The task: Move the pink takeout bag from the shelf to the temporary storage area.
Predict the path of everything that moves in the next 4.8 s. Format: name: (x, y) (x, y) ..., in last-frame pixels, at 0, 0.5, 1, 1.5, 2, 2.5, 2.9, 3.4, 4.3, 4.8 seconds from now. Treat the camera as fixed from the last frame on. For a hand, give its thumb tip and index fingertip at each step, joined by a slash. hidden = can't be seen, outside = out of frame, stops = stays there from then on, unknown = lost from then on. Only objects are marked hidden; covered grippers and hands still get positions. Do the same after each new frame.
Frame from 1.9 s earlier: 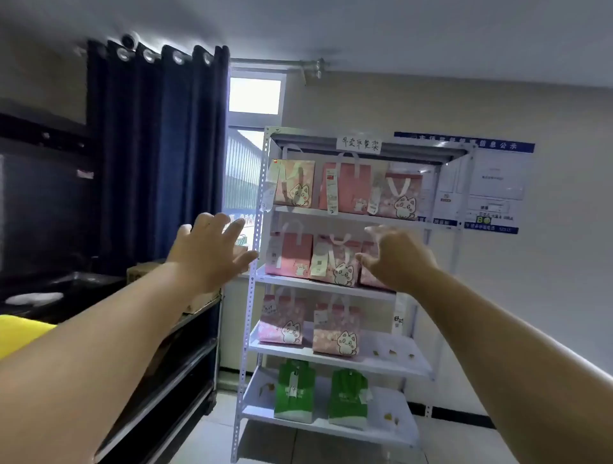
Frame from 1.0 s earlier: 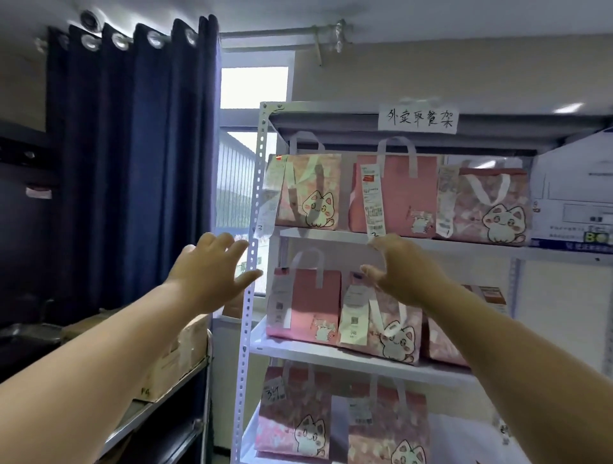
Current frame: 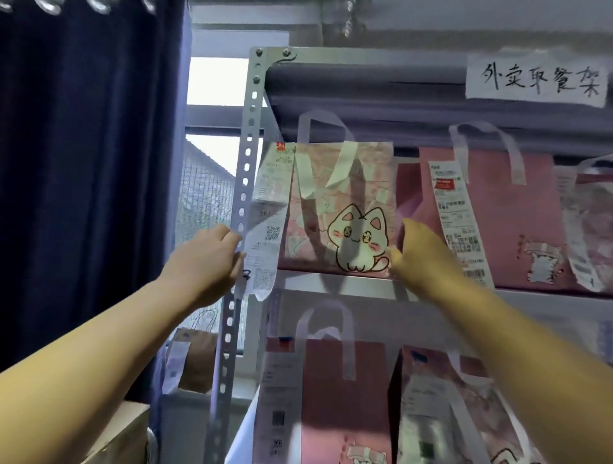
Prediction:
pink cat-print bag marked 1: (589, 230) (589, 230) (589, 230) (589, 230) (589, 230) (589, 230) (589, 230) (589, 230) outside outside
left hand: (244, 250)/(239, 240) (259, 244)/(253, 240) (260, 240)/(248, 233) (380, 255)/(370, 247) (439, 243)/(414, 244) (428, 246)/(407, 247) (437, 241)/(420, 239) (558, 267)/(539, 270) (585, 273)/(571, 263) (589, 264)/(567, 262)
right hand: (390, 246)/(403, 229) (397, 244)/(397, 233) (396, 238)/(403, 233) (492, 235)/(500, 231) (547, 256)/(573, 234) (546, 256)/(553, 245) (562, 249)/(570, 237) outside outside outside

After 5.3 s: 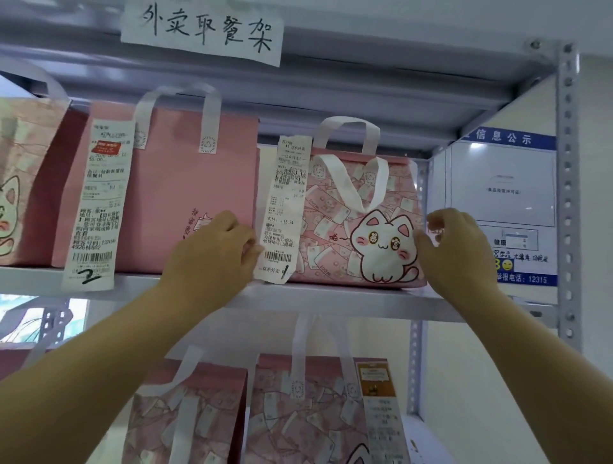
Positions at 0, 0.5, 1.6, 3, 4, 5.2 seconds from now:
pink cat-print bag with receipt 046: (182, 416) (182, 416) (182, 416) (182, 416) (166, 445) (155, 437)
left hand: (259, 242)/(249, 242) (140, 290)/(138, 291) outside outside outside outside
right hand: (417, 228)/(428, 217) (261, 283)/(275, 277) outside/(24, 422) outside outside outside

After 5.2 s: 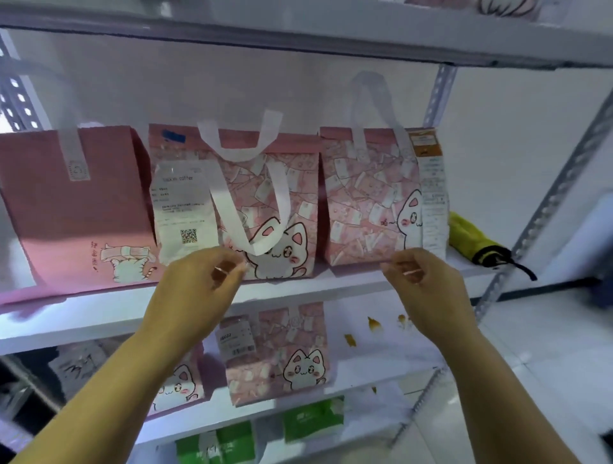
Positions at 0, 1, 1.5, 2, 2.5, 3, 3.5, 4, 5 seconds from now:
pink cat-print bag with long orange-topped receipt: (378, 196) (378, 196) (378, 196) (455, 204) outside outside outside outside outside
left hand: (247, 263)/(248, 260) (346, 248)/(336, 245) (346, 251)/(337, 241) (397, 272)/(391, 258) (602, 363)/(579, 334) outside outside outside outside
right hand: (385, 262)/(390, 261) (442, 235)/(441, 230) (447, 235)/(445, 231) (534, 264)/(533, 252) outside outside outside outside outside

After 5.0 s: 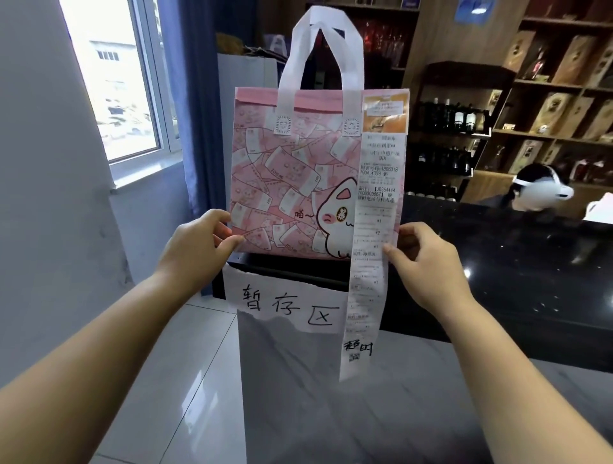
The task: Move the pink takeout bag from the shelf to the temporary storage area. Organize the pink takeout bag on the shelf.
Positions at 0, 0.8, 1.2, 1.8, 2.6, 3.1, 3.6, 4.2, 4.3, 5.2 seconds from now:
left hand: (243, 236)/(233, 220) (157, 405)/(149, 372) unknown
right hand: (383, 243)/(390, 233) (387, 402)/(399, 389) outside unknown

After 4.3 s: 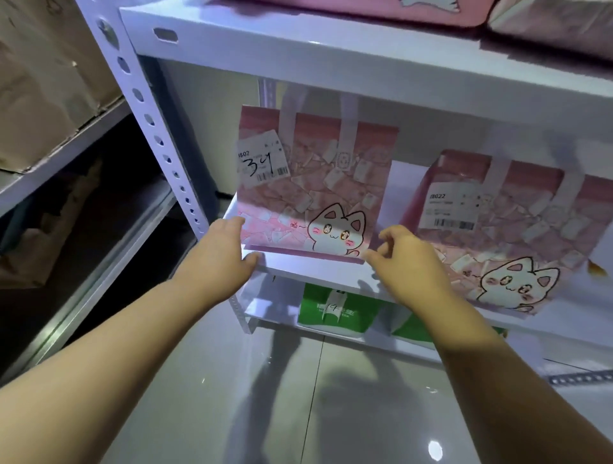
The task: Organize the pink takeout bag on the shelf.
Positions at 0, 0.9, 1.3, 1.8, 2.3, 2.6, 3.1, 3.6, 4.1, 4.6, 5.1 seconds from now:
pink cat-print bag labeled J8022: (508, 234) (508, 234) (508, 234) (508, 234) (502, 229) (508, 232) (500, 252) stops
left hand: (260, 250)/(248, 220) (264, 240)/(254, 217) (283, 255)/(273, 227) (400, 280)/(392, 256) (431, 277)/(414, 241) (430, 275)/(415, 248) (432, 290)/(414, 256) (361, 350)/(354, 340) (314, 337)/(307, 323) (312, 329)/(305, 306) (309, 327)/(298, 305)
right hand: (363, 249)/(374, 239) (349, 250)/(367, 234) (375, 257)/(384, 240) (514, 294)/(518, 284) (540, 299)/(559, 275) (535, 298)/(556, 276) (548, 307)/(568, 280) (438, 356)/(443, 342) (374, 346)/(380, 335) (354, 338)/(371, 316) (358, 337)/(371, 318)

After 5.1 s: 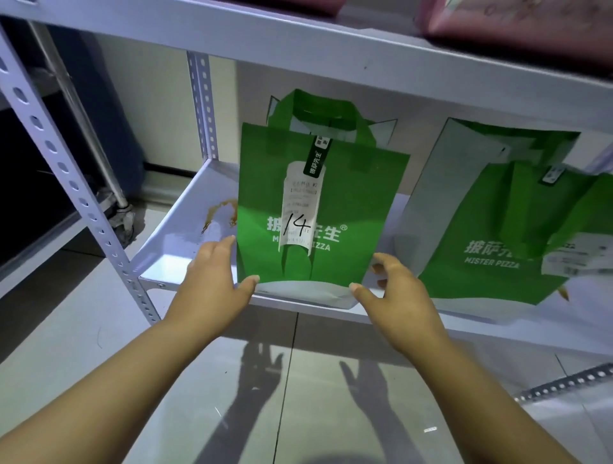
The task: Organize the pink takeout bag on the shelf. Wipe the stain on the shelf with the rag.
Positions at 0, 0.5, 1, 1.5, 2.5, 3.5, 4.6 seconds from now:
green pizza bag with barcode label: (508, 225) (508, 225) (508, 225) (513, 240) (519, 247) stops
left hand: (255, 273)/(234, 233) (360, 292)/(354, 281) (450, 294)/(422, 242) (455, 292)/(449, 248) outside/(577, 206) unknown
right hand: (352, 281)/(372, 249) (463, 306)/(467, 298) (544, 309)/(571, 291) (535, 311)/(546, 283) outside unknown

